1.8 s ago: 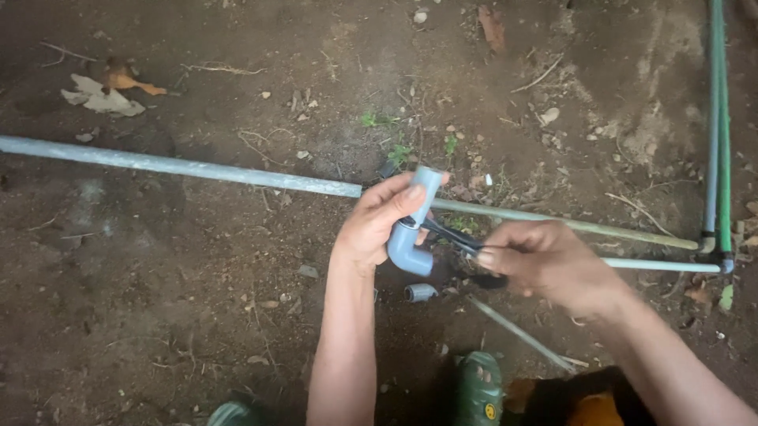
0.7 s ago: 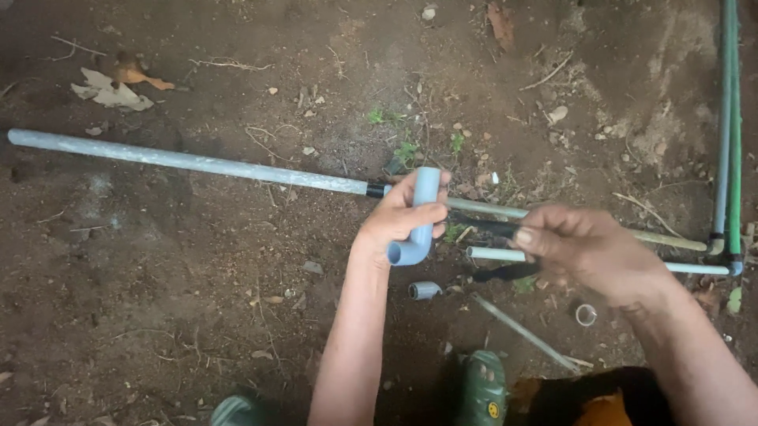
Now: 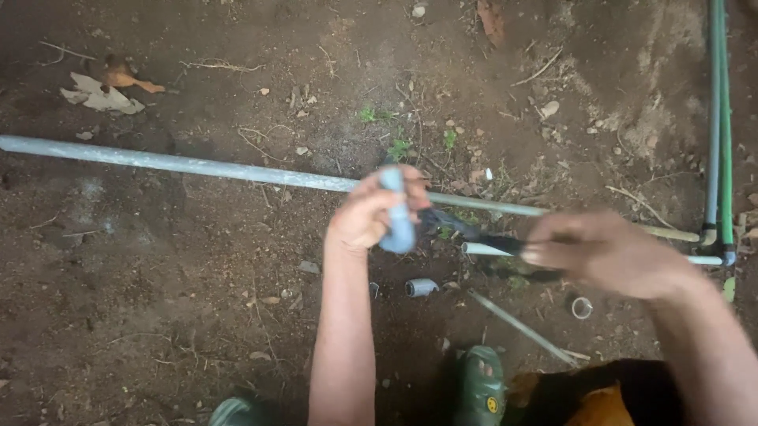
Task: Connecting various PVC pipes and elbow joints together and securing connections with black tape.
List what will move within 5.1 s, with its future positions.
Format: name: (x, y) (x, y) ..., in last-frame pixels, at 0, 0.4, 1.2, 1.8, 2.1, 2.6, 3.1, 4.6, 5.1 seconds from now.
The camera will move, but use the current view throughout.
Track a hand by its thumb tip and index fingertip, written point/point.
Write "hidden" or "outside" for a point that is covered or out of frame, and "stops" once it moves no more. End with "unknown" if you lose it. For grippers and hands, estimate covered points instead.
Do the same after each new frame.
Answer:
short grey PVC pipe piece: (394, 194) (434, 211) (433, 223) (362, 209) (342, 210) (339, 212) (359, 240) (419, 251) (410, 245)
blue-grey PVC elbow: (400, 235) (415, 251) (409, 260) (359, 248) (344, 252) (340, 254) (373, 275) (429, 284) (429, 274)
strip of black tape: (491, 241) (504, 237) (495, 255) (482, 271) (489, 277) (533, 276) (598, 84) (495, 184) (501, 185)
left hand: (397, 196)/(411, 172) (466, 218)/(476, 194) (464, 246)/(461, 241) (399, 221)/(396, 216) (378, 222)/(375, 217) (367, 217)/(368, 215) (376, 215)/(376, 221) (436, 231)/(431, 237) (418, 222)/(417, 229)
right hand: (539, 252)/(540, 269) (528, 248)/(521, 257) (508, 265)/(506, 276) (504, 299)/(498, 309) (517, 295)/(499, 303) (568, 274)/(548, 279) (616, 75)/(616, 82) (522, 214)/(519, 213) (529, 204)/(529, 201)

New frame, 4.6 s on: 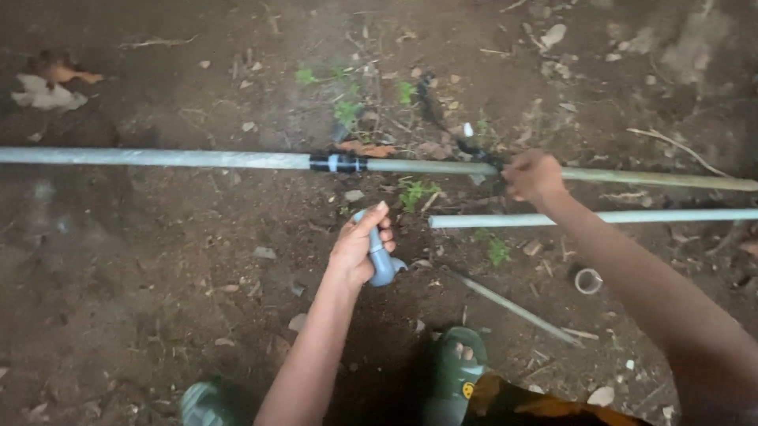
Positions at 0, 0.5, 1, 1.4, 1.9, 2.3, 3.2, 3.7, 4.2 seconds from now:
short grey PVC pipe piece: (370, 231) (357, 225) (391, 232) (408, 262) (414, 263) (407, 248) (396, 250) (399, 272) (415, 266)
blue-grey PVC elbow: (381, 267) (382, 256) (434, 240) (439, 278) (451, 299) (441, 295) (435, 285) (434, 299) (417, 305)
left hand: (387, 206)/(384, 213) (364, 198)/(366, 205) (372, 206)/(381, 197) (394, 213)/(399, 208) (438, 256)/(447, 248) (432, 232)/(429, 256) (392, 204)/(398, 230) (399, 227)/(398, 249) (444, 240)/(445, 241)
right hand: (509, 174)/(507, 173) (510, 163)/(512, 159) (408, 277)/(407, 257) (409, 298)/(415, 290) (430, 306)/(436, 315) (422, 306)/(426, 316) (414, 293)/(425, 265) (418, 320)/(415, 305) (406, 331)/(414, 336)

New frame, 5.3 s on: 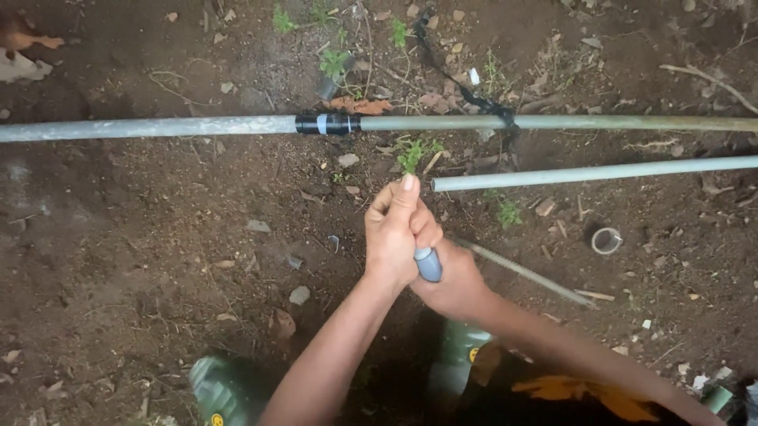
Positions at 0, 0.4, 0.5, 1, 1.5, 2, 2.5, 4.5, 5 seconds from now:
short grey PVC pipe piece: (415, 240) (351, 192) (358, 195) (385, 184) (409, 190) (410, 190) (417, 196) hidden hidden
blue-grey PVC elbow: (430, 266) (431, 276) (426, 265) (414, 257) stops
long pale blue PVC pipe: (606, 172) (606, 172) (606, 172) (606, 172) (617, 168) (621, 171) (622, 174) (665, 183) (665, 183)
left hand: (406, 177)/(409, 211) (292, 138)/(327, 164) (310, 147)/(338, 165) (373, 175)/(365, 175) (398, 184)/(391, 181) (401, 184)/(393, 180) (421, 192)/(406, 184) unknown
right hand: (409, 274)/(422, 263) (408, 304)/(415, 290) (407, 286)/(420, 267) (470, 198)/(466, 209) (476, 176)/(469, 187) (477, 174)/(476, 185) (484, 181)/(481, 190) (457, 273)/(461, 274) (457, 269)/(453, 282)

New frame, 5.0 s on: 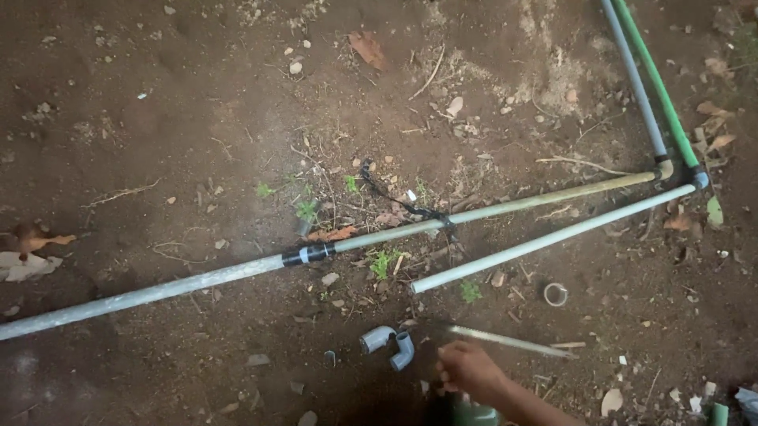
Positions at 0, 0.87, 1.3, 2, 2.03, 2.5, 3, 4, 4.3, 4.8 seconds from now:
blue-grey PVC elbow: (404, 351) (404, 351) (404, 351) (403, 331) (402, 330) (390, 310) (401, 296) stops
long pale blue PVC pipe: (557, 234) (557, 234) (557, 234) (557, 234) (557, 234) (557, 234) (539, 252) (532, 254) stops
broken grey PVC fitting: (377, 338) (377, 338) (381, 341) (379, 378) stops
right hand: (440, 352)/(440, 365) (440, 328)/(439, 330) (428, 342)/(428, 335) (414, 328)/(415, 331) (415, 327)/(415, 330) (438, 286)/(436, 296) (435, 277)/(433, 288) stops

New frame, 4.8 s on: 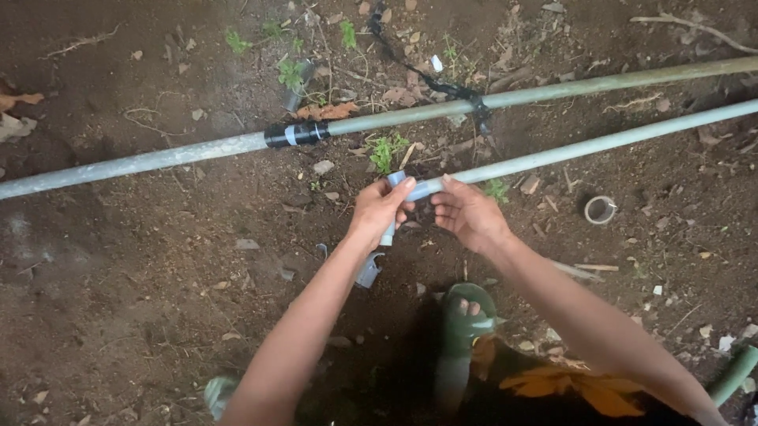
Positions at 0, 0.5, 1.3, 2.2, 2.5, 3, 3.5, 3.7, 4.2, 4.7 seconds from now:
short grey PVC pipe piece: (387, 232) (392, 233) (400, 236) (384, 223) (383, 222) (381, 233) (378, 243) (375, 242) (371, 224) (368, 204)
blue-grey PVC elbow: (405, 186) (411, 182) (425, 192) (421, 191) (420, 190) (421, 189) (407, 193) (410, 194) (370, 223) (370, 221)
long pale blue PVC pipe: (592, 146) (591, 146) (595, 145) (593, 144) (591, 144) (594, 144) (632, 137) (652, 135) (613, 135) (574, 142)
left hand: (412, 179)/(405, 192) (419, 190)/(405, 183) (418, 184)/(417, 194) (389, 181)/(385, 178) (384, 182)/(380, 184) (433, 199)/(420, 182) (420, 199)/(412, 195) (411, 199)/(405, 191) (376, 230)/(356, 214) (341, 162)/(344, 174)
right hand: (442, 174)/(445, 186) (449, 166)/(444, 185) (447, 166)/(442, 185) (448, 176)/(440, 193) (445, 180)/(435, 195) (452, 168)/(443, 184) (443, 175)/(439, 189) (448, 168)/(441, 185) (436, 165)/(431, 182) (400, 216)/(395, 212)

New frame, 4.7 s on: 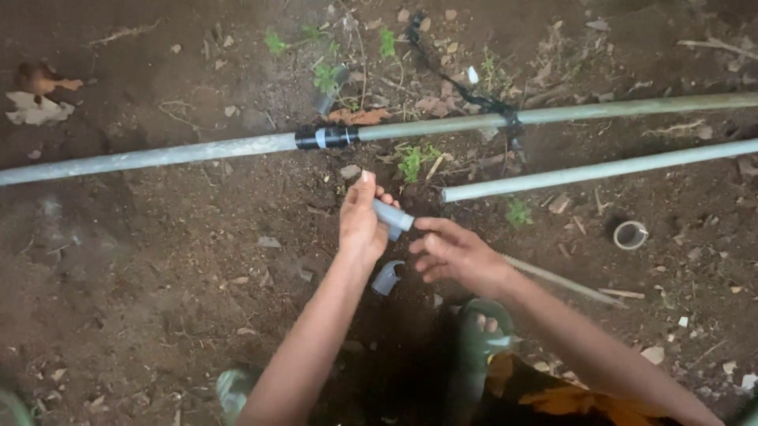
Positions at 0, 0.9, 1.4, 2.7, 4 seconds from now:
short grey PVC pipe piece: (392, 215) (409, 213) (423, 204) (433, 201) (422, 203)
long pale blue PVC pipe: (610, 169) (610, 169) (624, 169) stops
left hand: (368, 172)/(370, 184) (424, 229)/(420, 196) (441, 220)/(431, 190) (452, 214)/(444, 200) (422, 203)/(413, 192)
right hand: (425, 232)/(419, 226) (479, 192)/(459, 204) (478, 181)/(465, 195) (468, 188)/(467, 197) (471, 189)/(468, 196)

